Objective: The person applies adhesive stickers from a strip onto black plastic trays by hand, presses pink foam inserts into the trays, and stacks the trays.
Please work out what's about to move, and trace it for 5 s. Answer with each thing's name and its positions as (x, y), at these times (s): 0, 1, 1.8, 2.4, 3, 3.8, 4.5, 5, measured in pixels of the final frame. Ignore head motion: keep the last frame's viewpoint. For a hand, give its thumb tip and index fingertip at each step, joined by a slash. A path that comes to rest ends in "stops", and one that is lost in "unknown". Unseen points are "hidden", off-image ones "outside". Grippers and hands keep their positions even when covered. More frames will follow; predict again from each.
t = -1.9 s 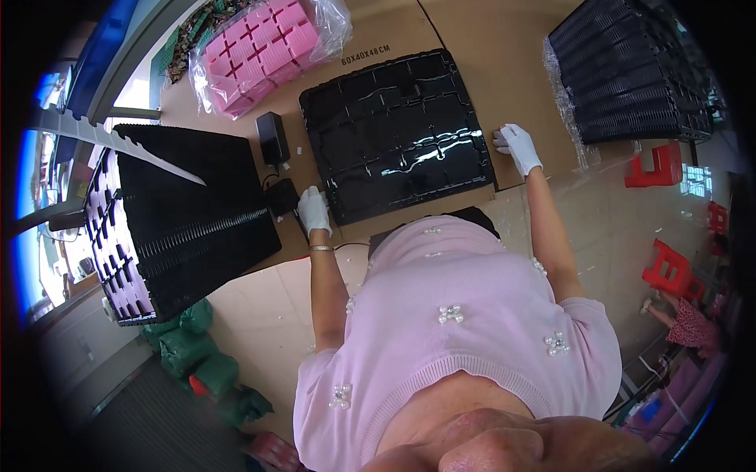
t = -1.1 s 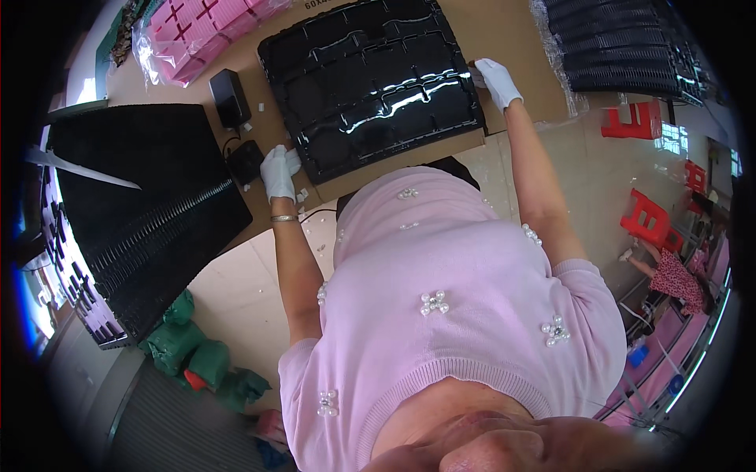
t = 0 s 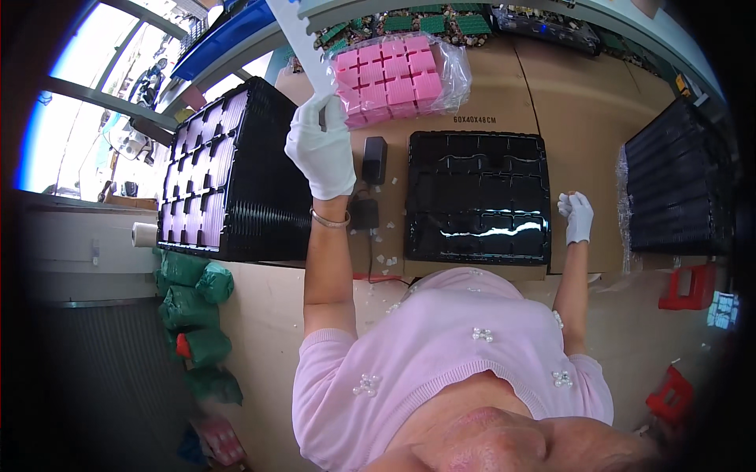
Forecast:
white sticker backing strip: (307, 57) (401, 86) (286, 144) (231, 182) stops
small white adhesive sticker: hidden (423, 117) (436, 226) (429, 229) (429, 229) (429, 229) hidden hidden
left hand: (339, 101)/(328, 99) (417, 131)/(407, 129) (400, 229)/(401, 232) (406, 229)/(406, 229) (416, 235)/(413, 230) (425, 245)/(424, 240) (398, 256)/(395, 257) (407, 251)/(404, 261)
right hand: (571, 195)/(569, 193) (431, 122)/(434, 119) (443, 223)/(444, 225) (437, 223)/(437, 225) (435, 224)/(438, 227) stops

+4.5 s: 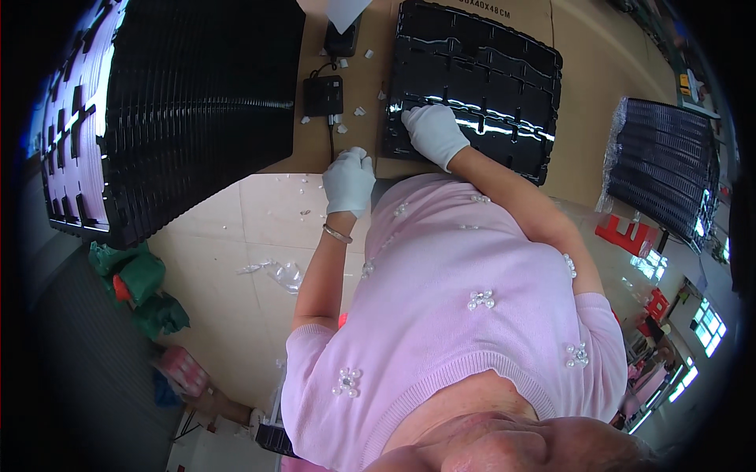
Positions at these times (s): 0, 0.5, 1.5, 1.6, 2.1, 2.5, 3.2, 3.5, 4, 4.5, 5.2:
white sticker backing strip: (346, 12) (346, 12) (346, 12) (346, 12) (346, 12) (346, 12) (346, 12) (346, 12) outside outside outside
small white adhesive sticker: hidden hidden hidden hidden (408, 123) (408, 123) (482, 145) hidden hidden hidden hidden
left hand: (366, 156)/(360, 156) (379, 151)/(371, 161) (432, 77)/(433, 65) (433, 77)/(434, 64) (430, 81)/(428, 72) (431, 80)/(427, 73) (424, 80)/(429, 72) (423, 83)/(419, 82) outside (586, 36)/(580, 38) (557, 32)/(546, 32)
right hand: (414, 127)/(414, 124) (415, 125)/(414, 124) (415, 128)/(415, 125) (413, 130)/(413, 127) (417, 118)/(421, 117) (412, 118)/(419, 114) (489, 148)/(492, 149) (561, 252)/(564, 245) (570, 163)/(569, 161) (633, 51)/(625, 36) (620, 127)/(641, 148)

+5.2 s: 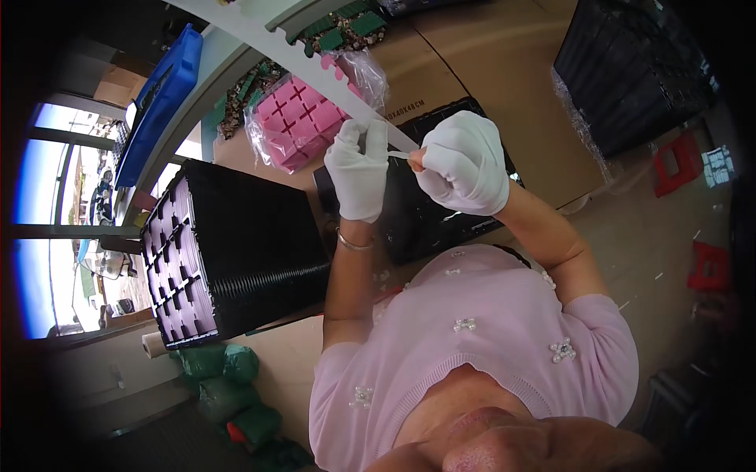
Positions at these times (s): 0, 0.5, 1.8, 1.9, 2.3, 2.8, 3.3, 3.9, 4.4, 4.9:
white sticker backing strip: (337, 92) (472, 105) stops
small white adhesive sticker: (398, 155) (511, 183) hidden hidden hidden hidden hidden (514, 199) hidden hidden
left hand: (374, 128)/(373, 133) (408, 189)/(401, 189) (447, 179)/(449, 174) (449, 177)/(448, 175) (453, 175)/(450, 175) (448, 192)/(449, 181) (452, 179)/(449, 175) (453, 178)/(451, 177) (453, 178)/(451, 175) (312, 154)/(311, 153)
right hand: (416, 151)/(427, 149) (518, 176)/(517, 177) (509, 185)/(513, 186) (510, 185)/(513, 185) (510, 187)/(513, 186) (509, 186)/(512, 185) (508, 189)/(511, 187) (521, 197)/(525, 197) (575, 252)/(582, 256) (486, 116)/(484, 118)

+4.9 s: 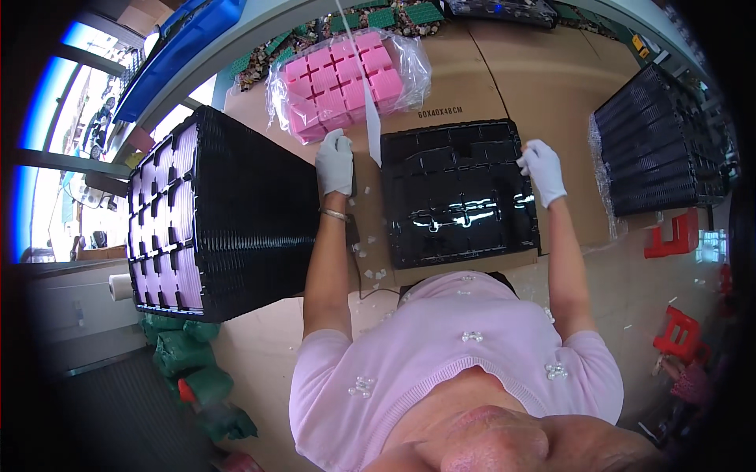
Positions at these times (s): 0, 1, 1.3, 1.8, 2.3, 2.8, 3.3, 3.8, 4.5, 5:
pink foam insert sheet: hidden (337, 78) (337, 78) (337, 78) (337, 78) (340, 73) (339, 73) (347, 83) (399, 78) (444, 140)
left hand: (345, 136)/(342, 134) (352, 117)/(352, 109) (351, 120)/(352, 113) (377, 97)/(367, 82) (391, 96)/(386, 90) (382, 88)/(383, 90) (382, 83)/(379, 81) (388, 92)/(389, 92) (318, 112)/(352, 105) (392, 148)/(396, 154)
right hand: (526, 150)/(523, 151) (398, 76)/(407, 76) (395, 77)/(402, 77) (397, 80)/(404, 84) (401, 77)/(405, 82) (397, 68)/(404, 75) (378, 64)/(386, 70) (385, 51)/(389, 54) (449, 66)/(450, 70) (505, 137)/(507, 141)

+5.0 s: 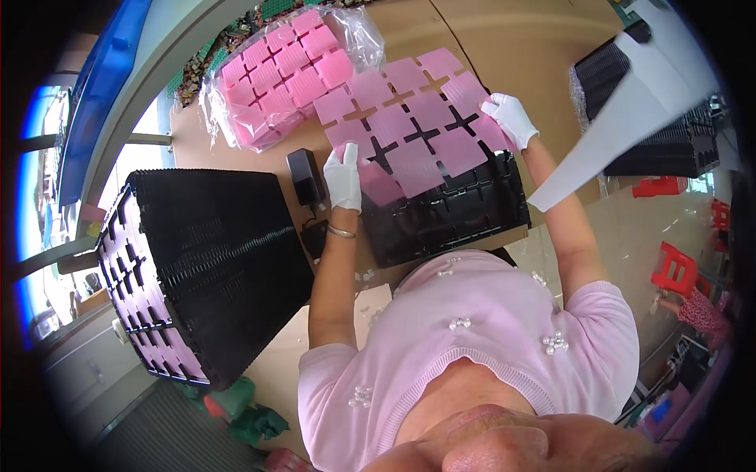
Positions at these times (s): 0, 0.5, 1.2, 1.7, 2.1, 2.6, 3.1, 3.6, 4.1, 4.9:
pink foam insert sheet: (411, 123) (437, 168) (435, 173) (434, 179) (435, 171) stops
left hand: (353, 143)/(359, 148) (380, 182)/(383, 191) (378, 186)/(379, 194) (382, 199)/(376, 204) (383, 221)/(357, 198) (398, 230)/(384, 185) (384, 186)/(365, 141) (378, 183)/(362, 138) (415, 174)/(404, 132) (432, 230)/(428, 185)
right hand: (480, 106)/(482, 109) (501, 158)/(506, 165) (497, 167)/(500, 174) (501, 180)/(506, 175) (518, 195)/(521, 167) (511, 205)/(491, 164) (498, 157)/(479, 112) (496, 158)/(478, 115) (476, 199)/(459, 166) (510, 197)/(492, 156)

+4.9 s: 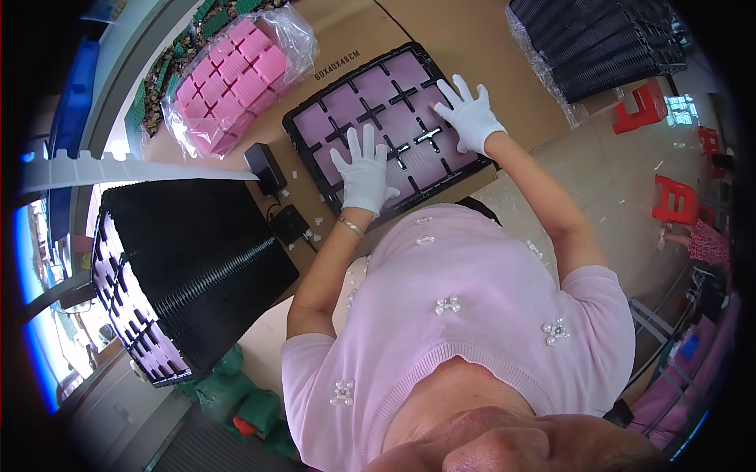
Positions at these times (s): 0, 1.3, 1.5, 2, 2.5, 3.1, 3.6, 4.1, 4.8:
black plastic tray: hidden (626, 10) (622, 11) (622, 10) (629, 11) (632, 4) outside outside (394, 110)
left hand: (394, 191)/(379, 147) (626, 4)/(597, 7) (626, 19)/(608, 11) (628, 19)/(597, 5) (641, 21)/(612, 2) outside outside outside (305, 146)/(313, 145)

